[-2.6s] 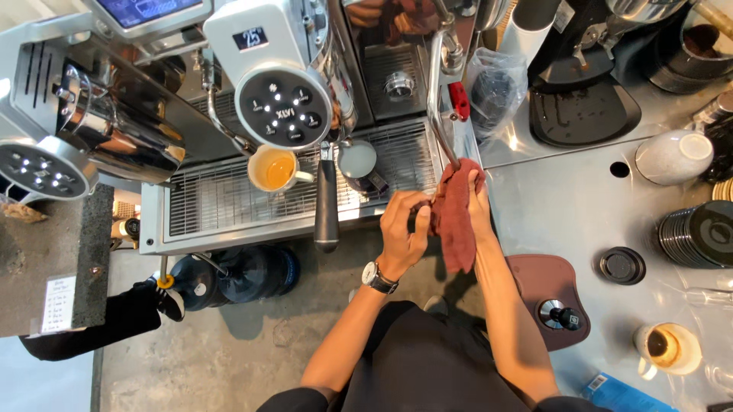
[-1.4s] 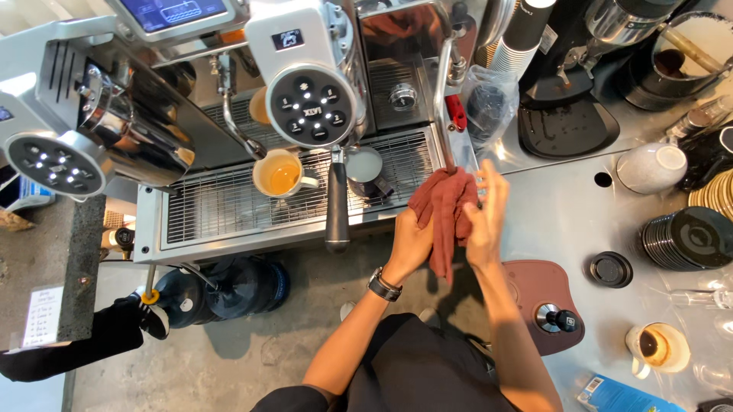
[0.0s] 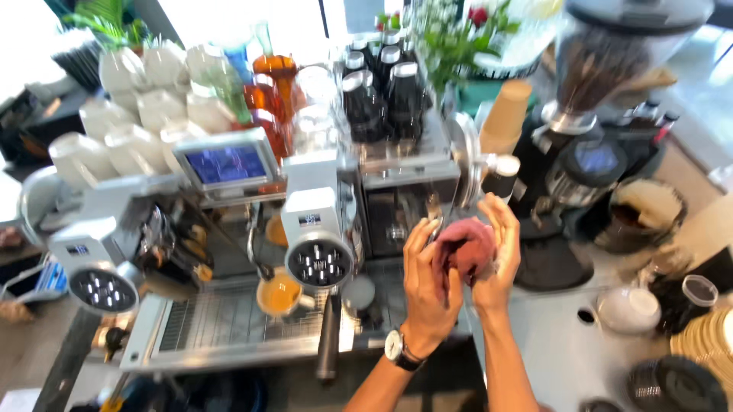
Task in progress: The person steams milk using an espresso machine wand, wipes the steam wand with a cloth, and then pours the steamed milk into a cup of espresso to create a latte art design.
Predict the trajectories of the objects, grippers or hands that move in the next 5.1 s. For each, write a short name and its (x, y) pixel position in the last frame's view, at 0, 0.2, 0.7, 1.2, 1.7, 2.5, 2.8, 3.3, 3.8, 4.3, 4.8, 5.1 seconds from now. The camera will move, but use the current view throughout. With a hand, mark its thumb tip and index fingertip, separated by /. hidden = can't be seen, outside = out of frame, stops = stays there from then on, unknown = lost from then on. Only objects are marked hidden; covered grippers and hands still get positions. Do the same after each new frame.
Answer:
reddish-brown cloth: (464, 252) (479, 227) (460, 239) (442, 196) (479, 263) (542, 360) stops
white coffee cup: (279, 294) (279, 294) (279, 294) (279, 294) (279, 294) (279, 294) (279, 294) (279, 294) (276, 290) (211, 337) (194, 349) (198, 344)
dark purple metal milk pitcher: (360, 298) (360, 298) (360, 298) (360, 298) (360, 298) (360, 298) (360, 298) (360, 298) (359, 292) (276, 311) (264, 309) (265, 308)
chrome steam wand: (435, 215) hidden hidden hidden (397, 287) stops
left hand: (449, 267)/(444, 243) (475, 231)/(470, 208) (475, 243)/(478, 216) (467, 207)/(458, 180) (512, 312)/(495, 264) (514, 370)/(514, 346) (424, 360)/(415, 337) (293, 333)/(254, 321) (288, 313)/(258, 275) (213, 365)/(197, 312) (194, 378)/(170, 332) (194, 371)/(179, 323)
right hand: (481, 233)/(491, 204) (508, 159)/(504, 127) (480, 209)/(471, 202) (507, 141)/(488, 130) (526, 271)/(523, 267) (502, 365)/(508, 341) (420, 346)/(422, 323) (361, 311)/(385, 291) (343, 311)/(362, 324) (267, 335)/(290, 304) (258, 332)/(272, 296) (261, 329)/(275, 294)

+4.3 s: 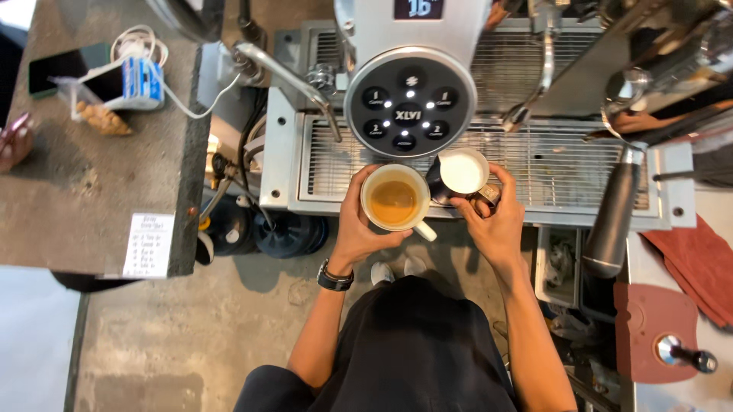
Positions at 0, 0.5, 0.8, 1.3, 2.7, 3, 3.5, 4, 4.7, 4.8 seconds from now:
white coffee cup: (394, 198) (370, 208) (373, 203) (372, 189) (366, 192) stops
dark purple metal milk pitcher: (460, 175) (447, 171) (449, 170) (449, 166) (446, 175) (446, 178) (449, 179) (450, 182) (452, 187) (456, 181)
left hand: (410, 233)/(375, 165) (385, 244)/(338, 184) (384, 236)/(346, 174) (374, 228)/(350, 155) (350, 230)/(364, 157) (351, 225)/(361, 158) stops
right hand: (452, 203)/(487, 171) (444, 199)/(465, 156) (448, 196)/(468, 154) (443, 197)/(470, 154) (440, 205)/(465, 164) (449, 206)/(469, 168) stops

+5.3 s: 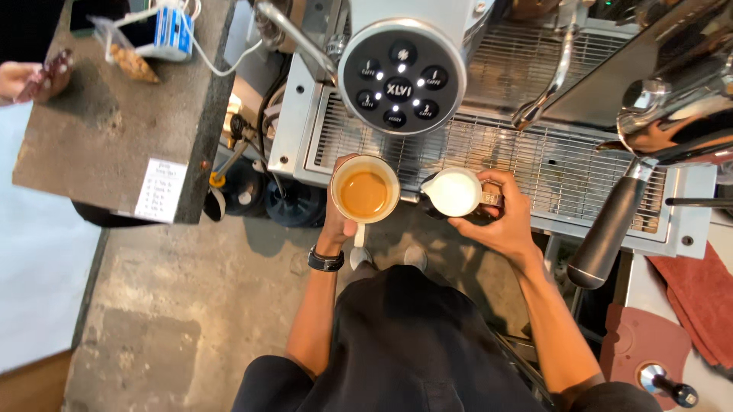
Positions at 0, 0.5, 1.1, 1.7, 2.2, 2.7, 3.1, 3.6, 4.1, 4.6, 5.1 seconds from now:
white coffee cup: (364, 190) (328, 254) (268, 297) (265, 305) (272, 297) (284, 284) (288, 272) (281, 269) (273, 266) stops
dark purple metal milk pitcher: (451, 193) (406, 252) (328, 301) (324, 308) (339, 301) (340, 290) (344, 276) (349, 275) (345, 285) (336, 268) (343, 264)
left hand: (352, 240)/(365, 160) (307, 313)/(325, 216) (245, 352)/(274, 260) (244, 360)/(271, 267) (250, 352)/(278, 259) (260, 337)/(291, 247) (264, 327)/(295, 236) (254, 323)/(287, 233) (250, 320)/(280, 230) (248, 322)/(283, 233) (242, 322)/(284, 235)
right hand: (448, 220)/(475, 176) (413, 277)/(437, 219) (336, 333)/(355, 286) (330, 343)/(349, 292) (343, 339)/(367, 284) (343, 322)/(363, 276) (346, 311)/(367, 262) (351, 312)/(376, 261) (348, 319)/(370, 266) (338, 303)/(360, 255) (346, 304)/(369, 252)

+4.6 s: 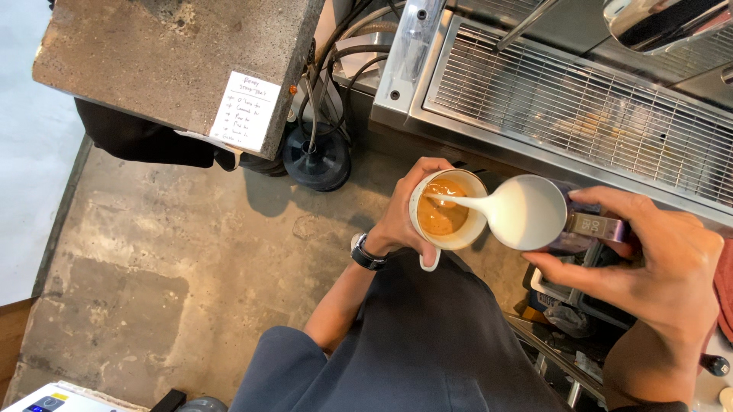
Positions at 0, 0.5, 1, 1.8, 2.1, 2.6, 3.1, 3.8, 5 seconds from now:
white coffee cup: (449, 208) (449, 211) (449, 203) (439, 195) (446, 200) (447, 206) (444, 201) (448, 196) (457, 202)
dark purple metal milk pitcher: (533, 213) (536, 210) (538, 229) (534, 210) (532, 209) (534, 210) (534, 230) (538, 235) (556, 231)
left hand: (423, 265)/(450, 171) (418, 265)/(453, 173) (422, 258)/(448, 167) (419, 250)/(435, 158) (424, 255)/(446, 165) (416, 261)/(449, 169) (419, 259)/(443, 164) (428, 254)/(441, 160) (438, 265)/(450, 161)
right hand: (529, 252)/(580, 199) (534, 254)/(585, 197) (533, 265)/(582, 211) (530, 253)/(570, 199) (528, 256)/(569, 198) (529, 258)/(572, 204) (530, 278)/(569, 220) (532, 283)/(570, 226) (551, 285)/(618, 220)

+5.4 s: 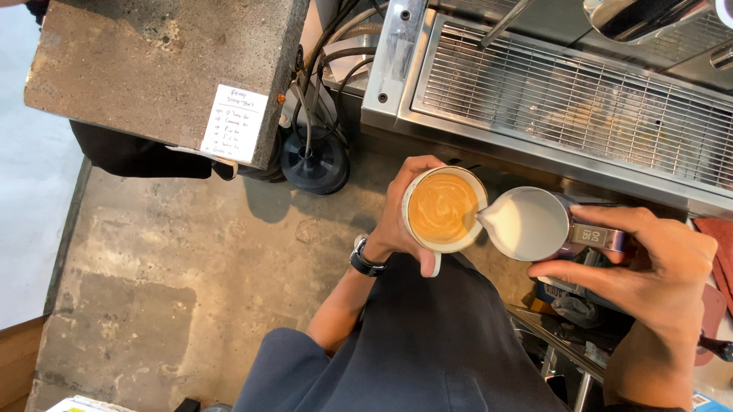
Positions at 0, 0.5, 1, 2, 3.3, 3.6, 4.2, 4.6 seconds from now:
dark purple metal milk pitcher: (535, 224) (529, 223) (521, 216) (504, 211) (518, 217) (518, 214) (508, 211) (524, 211)
left hand: (425, 274)/(440, 166) (422, 273)/(438, 167) (422, 268)/(434, 167) (418, 264)/(430, 167) (406, 267)/(429, 170) stops
right hand: (534, 274)/(583, 215) (527, 270)/(571, 214) (517, 270)/(546, 206) (494, 261)/(515, 197) (514, 269)/(543, 205) (511, 269)/(534, 204) (500, 264)/(519, 198) (521, 267)/(554, 197)

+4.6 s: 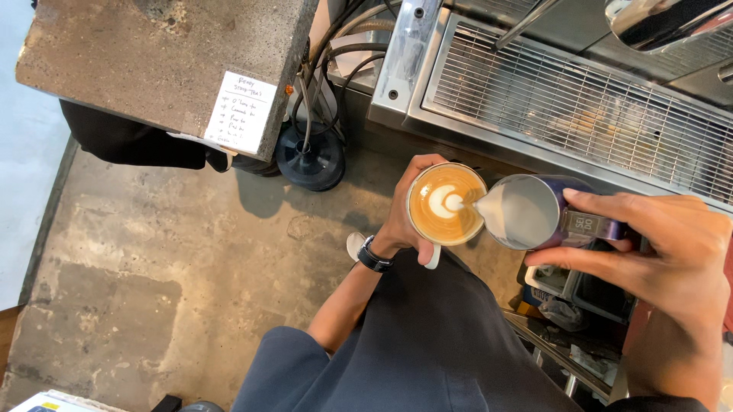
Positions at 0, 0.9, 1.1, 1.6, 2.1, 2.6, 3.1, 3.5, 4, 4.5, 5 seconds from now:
white coffee cup: (447, 204) (451, 206) (453, 207) (454, 209) (451, 208) (455, 207) (453, 206) (447, 200) (459, 196) (492, 182) (548, 151)
dark purple metal milk pitcher: (541, 213) (539, 215) (540, 216) (543, 218) (547, 219) (535, 210) (514, 201) (542, 176) (609, 151) (599, 159) (615, 158)
left hand: (423, 262)/(444, 166) (426, 263)/(448, 170) (428, 263)/(450, 170) (428, 263)/(451, 171) (426, 261)/(449, 171) (432, 262)/(455, 169) (434, 259)/(457, 170) (423, 256)/(444, 163) (431, 255)/(453, 160) (458, 239)/(482, 149) (522, 210)/(542, 115)
right hand: (535, 269)/(572, 200) (529, 272)/(553, 206) (526, 267)/(554, 206) (532, 276)/(557, 211) (536, 277)/(564, 210) (520, 270)/(549, 202) (499, 260)/(525, 189) (542, 234)/(603, 162) (579, 176)/(644, 172) (567, 185)/(636, 176) (590, 179)/(650, 172)

